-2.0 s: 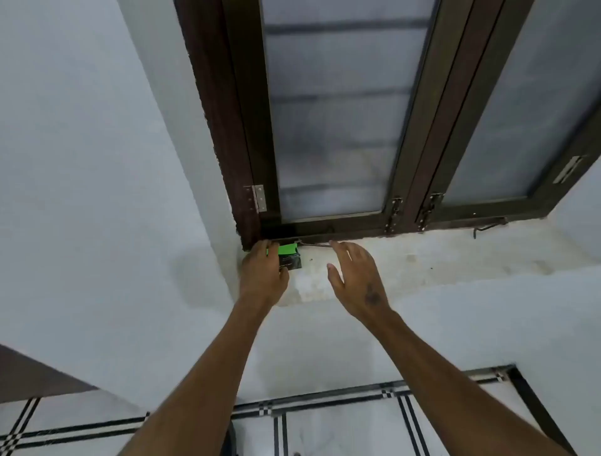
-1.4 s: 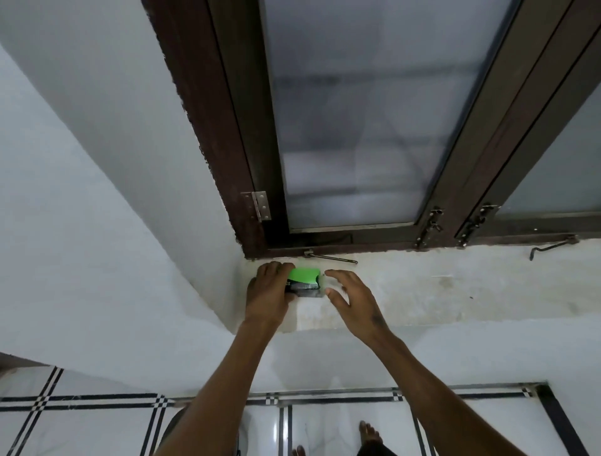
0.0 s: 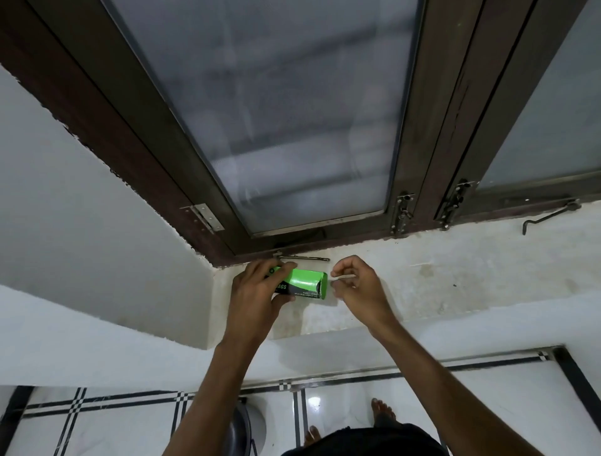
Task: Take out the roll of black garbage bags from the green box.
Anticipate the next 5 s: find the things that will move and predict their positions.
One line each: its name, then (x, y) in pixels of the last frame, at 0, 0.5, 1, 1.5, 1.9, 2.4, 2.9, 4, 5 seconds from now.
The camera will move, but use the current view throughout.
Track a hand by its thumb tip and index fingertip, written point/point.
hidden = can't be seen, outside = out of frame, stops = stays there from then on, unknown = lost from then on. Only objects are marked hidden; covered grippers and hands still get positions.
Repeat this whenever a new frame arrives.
green and black garbage bag box: (295, 282) (307, 277) (310, 270) (327, 266) (328, 267) (324, 269) (324, 269) (321, 277) (321, 276)
left hand: (290, 299)/(290, 267) (297, 294)/(299, 261) (304, 288)/(308, 251) (314, 287)/(325, 247) (312, 286)/(325, 248) (316, 286)/(323, 249) (319, 287)/(324, 250) (311, 302)/(317, 264) (318, 292)/(321, 257)
right hand: (336, 285)/(333, 274) (332, 285)/(330, 284) (362, 281)/(367, 279) (351, 279)/(347, 269) (352, 278)/(347, 270) (351, 279)/(344, 274) (351, 277)/(346, 277) (347, 285)/(359, 270) (353, 285)/(366, 268)

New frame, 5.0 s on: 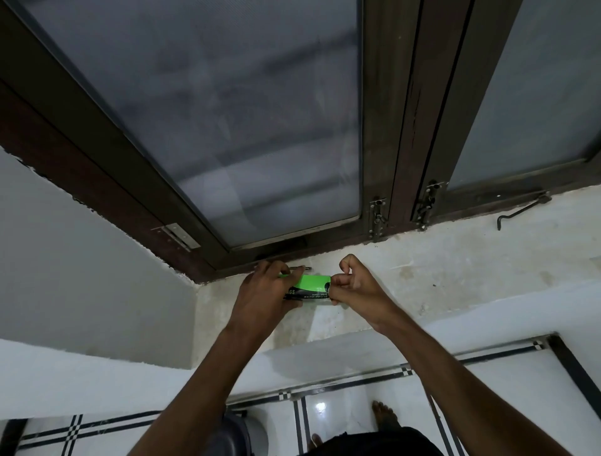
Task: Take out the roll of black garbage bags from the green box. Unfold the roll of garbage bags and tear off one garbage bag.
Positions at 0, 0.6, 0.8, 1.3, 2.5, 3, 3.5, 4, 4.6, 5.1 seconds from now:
green and black garbage bag box: (302, 286) (251, 292) (243, 294) stops
roll of black garbage bags: hidden (337, 286) (336, 286) (336, 299) (371, 274) (342, 288) (334, 294) (349, 296) (348, 293) (350, 291)
single black garbage bag: hidden hidden hidden hidden (471, 253) (455, 253) (435, 275) (467, 274) (469, 262) (478, 269)
left hand: (298, 303)/(300, 267) (252, 311)/(246, 276) (279, 308)/(269, 280) (320, 287)/(338, 293) (380, 255)/(376, 263) (354, 266)/(356, 273) (351, 279)/(346, 278) (364, 286)/(365, 278) (361, 269)/(358, 275) (372, 272)/(360, 269)
right hand: (332, 293)/(344, 276) (367, 291)/(374, 277) (351, 293)/(351, 259) (338, 297)/(346, 294) (547, 228)/(539, 216) (557, 213)/(539, 200) (513, 242)/(539, 213) (377, 277)/(382, 276) (433, 245)/(438, 241) (406, 267)/(396, 241)

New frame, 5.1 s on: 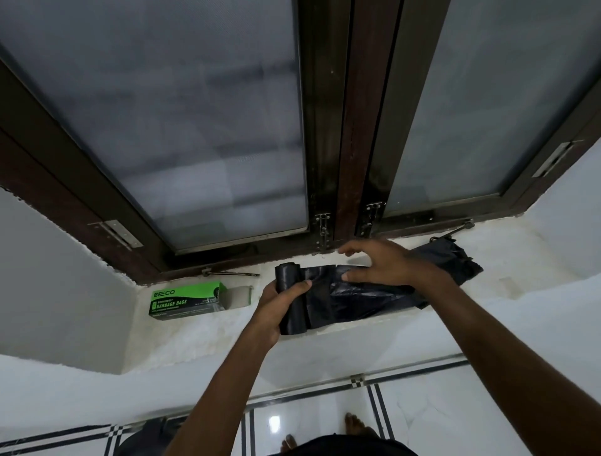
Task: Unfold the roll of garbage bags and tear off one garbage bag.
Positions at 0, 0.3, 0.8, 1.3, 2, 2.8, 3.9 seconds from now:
roll of black garbage bags: (291, 298) (287, 296) (302, 293) (303, 285) (289, 276) (300, 275) (283, 289)
single black garbage bag: (404, 282) (408, 278) (409, 276) (410, 276) (410, 275) (413, 276) (417, 275)
left hand: (312, 281)/(303, 278) (309, 273)/(296, 269) (323, 283)/(308, 268) (320, 277)/(314, 264) (302, 258)/(293, 254) (310, 258)/(302, 258) (276, 264)/(290, 271)
right hand: (343, 277)/(338, 253) (331, 287)/(337, 289) (327, 279)/(334, 283) (327, 274)/(335, 279) (334, 251)/(328, 247) (323, 263)/(329, 271) (327, 262)/(328, 242)

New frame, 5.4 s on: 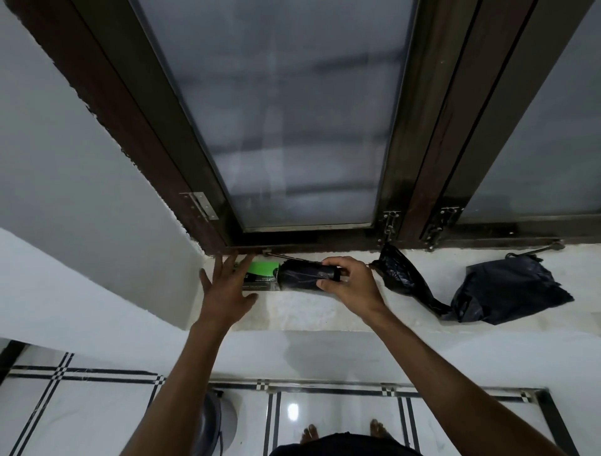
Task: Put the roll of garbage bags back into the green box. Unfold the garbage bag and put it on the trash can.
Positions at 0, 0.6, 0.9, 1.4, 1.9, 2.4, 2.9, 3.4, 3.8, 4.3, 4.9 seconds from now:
green and black garbage bag box: (250, 275) (255, 279) (267, 279) (269, 279) (260, 275) (258, 275) (264, 279) (261, 280) (241, 276) (228, 276) (228, 276)
left hand: (253, 294)/(251, 255) (265, 293)/(258, 265) (274, 295)/(266, 265) (276, 293)/(268, 266) (270, 288)/(258, 264) (269, 289)/(256, 264) (272, 294)/(260, 267) (267, 295)/(257, 268) (245, 290)/(236, 264) (361, 281)/(372, 260) (403, 288)/(394, 303)
right hand: (318, 283)/(320, 264) (320, 285)/(316, 263) (300, 288)/(304, 266) (296, 289)/(297, 268) (316, 269)/(313, 264) (308, 262)/(308, 258) (288, 276)/(291, 265) (292, 278)/(288, 268) (295, 281)/(285, 269) (454, 261)/(444, 252) (542, 288)/(541, 286)

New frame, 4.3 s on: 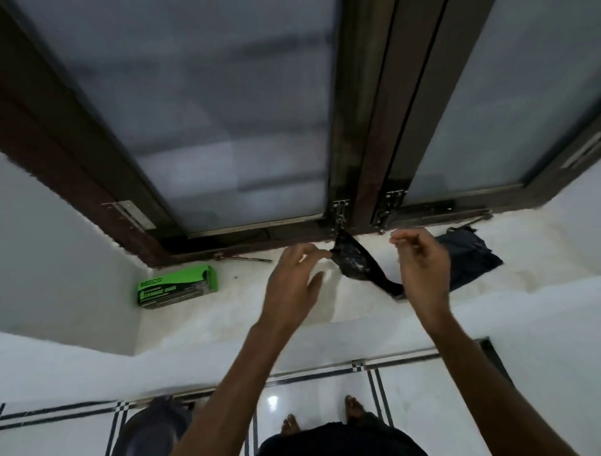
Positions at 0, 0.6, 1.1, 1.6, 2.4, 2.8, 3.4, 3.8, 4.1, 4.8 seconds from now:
single black garbage bag: (449, 263) (425, 271) (372, 355) outside hidden hidden outside outside outside outside
left hand: (318, 275)/(326, 252) (359, 276)/(351, 292) (313, 388)/(314, 390) outside outside outside outside outside outside outside
right hand: (402, 244)/(392, 236) (478, 256)/(477, 254) (452, 324)/(444, 315) outside outside outside outside outside outside outside

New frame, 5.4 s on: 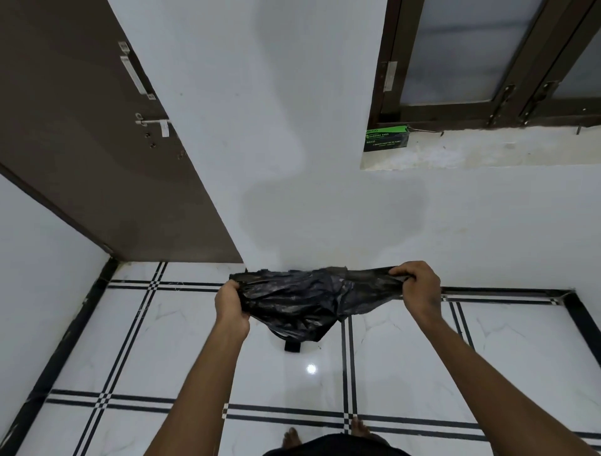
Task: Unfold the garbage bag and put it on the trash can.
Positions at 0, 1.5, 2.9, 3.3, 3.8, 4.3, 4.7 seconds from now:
single black garbage bag: (315, 298) (323, 305) (332, 348) (299, 332) (269, 303) (262, 316) (261, 299)
left hand: (243, 288)/(252, 280) (302, 270)/(306, 276) (268, 347)/(270, 351) (228, 321)/(233, 314) (202, 351)/(206, 338) (187, 319)/(199, 310) (198, 302)/(199, 299)
right hand: (415, 287)/(392, 274) (356, 322)/(334, 307) (388, 354)/(388, 354) (357, 299)/(340, 297) (341, 332)/(337, 335) (326, 300)/(320, 298) (324, 293)/(321, 276)

